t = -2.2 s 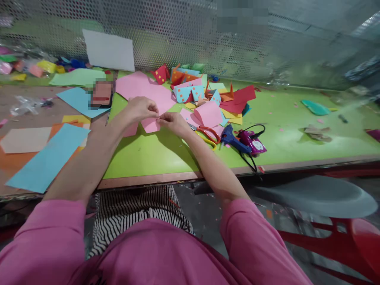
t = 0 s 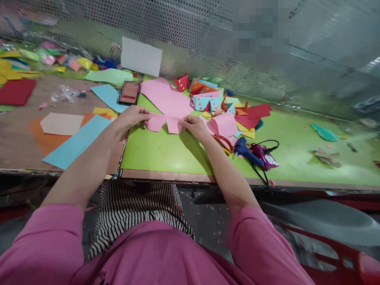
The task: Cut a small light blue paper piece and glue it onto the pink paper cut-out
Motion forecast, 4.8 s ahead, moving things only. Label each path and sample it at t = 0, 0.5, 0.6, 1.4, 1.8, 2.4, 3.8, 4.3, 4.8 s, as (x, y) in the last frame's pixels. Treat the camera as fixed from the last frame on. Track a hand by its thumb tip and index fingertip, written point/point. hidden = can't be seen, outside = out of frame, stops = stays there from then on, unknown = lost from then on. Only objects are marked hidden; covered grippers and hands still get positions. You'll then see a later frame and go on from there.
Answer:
left hand: (151, 117)/(150, 117) (152, 114)/(153, 115) (152, 115)/(153, 115) (152, 114)/(150, 115) (151, 105)/(149, 115) (151, 117)/(149, 116) (145, 107)/(146, 103) (167, 118)/(165, 118) (165, 116)/(163, 117)
right hand: (177, 120)/(182, 125) (177, 120)/(182, 125) (176, 121)/(182, 125) (176, 121)/(181, 126) (177, 122)/(181, 126) (177, 122)/(180, 125) (184, 117)/(182, 115) (177, 123)/(180, 119) (181, 109)/(180, 111)

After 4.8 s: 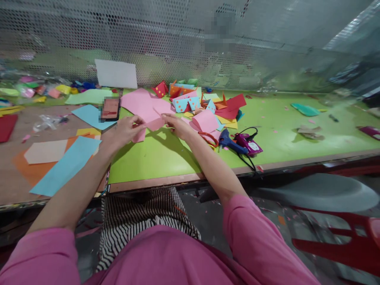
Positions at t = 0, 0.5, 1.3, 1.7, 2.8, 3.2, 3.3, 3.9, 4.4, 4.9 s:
light blue rectangular paper strip: (67, 165) (67, 165) (67, 165) (67, 165) (67, 165) (67, 165) (67, 165) (67, 165) (83, 151) (87, 147)
left hand: (146, 125)/(144, 125) (149, 127)/(147, 127) (135, 132)/(135, 126) (135, 126)/(133, 128) (132, 119)/(134, 116) (160, 146)/(159, 148) (162, 153)/(162, 155) (167, 171)/(166, 175) (84, 158)/(76, 151) (86, 148)/(83, 148)
right hand: (160, 115)/(160, 117) (163, 115)/(162, 117) (160, 130)/(159, 126) (161, 125)/(161, 125) (217, 100)/(216, 112) (239, 129)/(234, 128) (239, 139)/(233, 135) (197, 128)/(194, 123) (174, 138)/(170, 134) (156, 145)/(154, 139)

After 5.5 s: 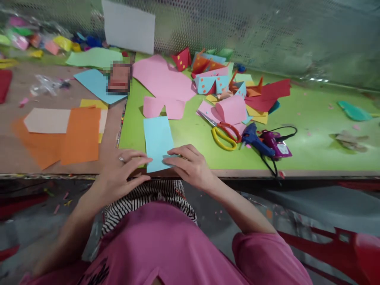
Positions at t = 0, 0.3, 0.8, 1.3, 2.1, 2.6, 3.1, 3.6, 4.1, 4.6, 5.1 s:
light blue rectangular paper strip: (159, 142) (160, 140) (160, 137) (158, 131) (156, 129) (156, 129) (156, 128) (156, 129) (158, 130) (158, 130) (165, 132)
left hand: (147, 168)/(150, 158) (151, 169)/(151, 168) (152, 160)/(149, 163) (152, 158)/(150, 159) (153, 157)/(150, 159) (153, 156)/(147, 158) (153, 170)/(163, 155) (165, 184)/(168, 159) (157, 178)/(155, 157) (170, 180)/(164, 158) (167, 178)/(161, 158)
right hand: (171, 161)/(164, 160) (163, 170)/(163, 166) (166, 162)/(167, 165) (167, 159)/(167, 160) (165, 158)/(168, 158) (164, 157)/(168, 158) (164, 156)/(169, 157) (177, 157)/(170, 154) (172, 167)/(165, 158) (171, 166)/(165, 159) (176, 164)/(170, 158)

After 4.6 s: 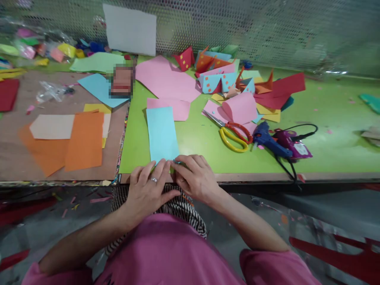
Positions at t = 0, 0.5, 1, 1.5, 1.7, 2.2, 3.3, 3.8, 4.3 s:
light blue rectangular paper strip: (162, 134) (169, 135) (170, 134) (165, 138) (166, 138) (167, 140) (169, 152) (167, 157) (133, 136)
red and yellow handled scissors: (230, 133) (230, 133) (230, 133) (230, 133) (230, 133) (230, 133) (230, 133) (228, 133) (237, 164)
left hand: (177, 187)/(169, 163) (173, 184)/(166, 163) (172, 184)/(167, 164) (172, 187)/(165, 166) (172, 186)/(166, 164) (154, 184)/(154, 165) (170, 185)/(167, 181) (153, 179)/(144, 172) (135, 151)/(129, 151)
right hand: (177, 171)/(170, 163) (182, 169)/(175, 162) (190, 168)/(183, 161) (183, 172)/(180, 161) (173, 179)/(171, 163) (173, 180)/(173, 167) (221, 155)/(219, 141) (237, 142)/(234, 132) (219, 178)/(226, 169)

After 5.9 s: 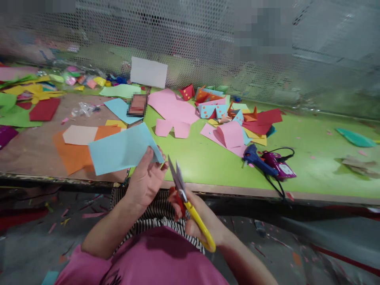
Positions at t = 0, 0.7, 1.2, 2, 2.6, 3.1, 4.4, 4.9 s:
light blue rectangular paper strip: (123, 149) (139, 146) (137, 154) (130, 160) (129, 160) (128, 161) (123, 165) (125, 167)
red and yellow handled scissors: (186, 203) (183, 210) (185, 204) (179, 208) (178, 206) (179, 208) stops
left hand: (152, 144)/(152, 149) (159, 146)/(161, 152) (155, 154)/(161, 158) (155, 158)/(154, 164) (157, 155)/(152, 161) (156, 157)/(151, 161) (157, 164)/(151, 165) (157, 166)/(154, 166)
right hand: (176, 224)/(171, 205) (176, 224)/(168, 215) (176, 216)/(168, 210) (172, 221)/(165, 214) (172, 215)/(163, 214) (173, 218)/(163, 217) (172, 217)/(169, 227) (176, 219)/(168, 222)

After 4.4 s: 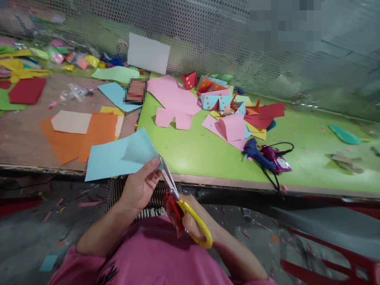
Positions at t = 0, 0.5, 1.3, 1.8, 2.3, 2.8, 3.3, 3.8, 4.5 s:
light blue rectangular paper strip: (122, 156) (124, 158) (146, 180) (148, 185) (143, 191) (149, 192) (148, 185) (133, 204) (138, 201)
red and yellow handled scissors: (180, 203) (181, 203) (216, 223) (220, 221) (218, 221) (214, 223) (215, 218) (212, 219) (211, 220)
left hand: (160, 157)/(152, 157) (161, 158)/(155, 158) (154, 180)/(151, 166) (157, 180)/(156, 173) (157, 182)/(154, 175) (158, 193)/(158, 185) (151, 178)/(149, 174) (150, 174)/(150, 174) (149, 181)/(151, 180)
right hand: (175, 210)/(169, 218) (179, 212)/(169, 214) (232, 274)/(209, 233) (239, 276)/(211, 231) (222, 264)/(217, 235) (219, 264)/(216, 238) (223, 258)/(215, 234) (229, 260)/(212, 233) (225, 266)/(216, 236)

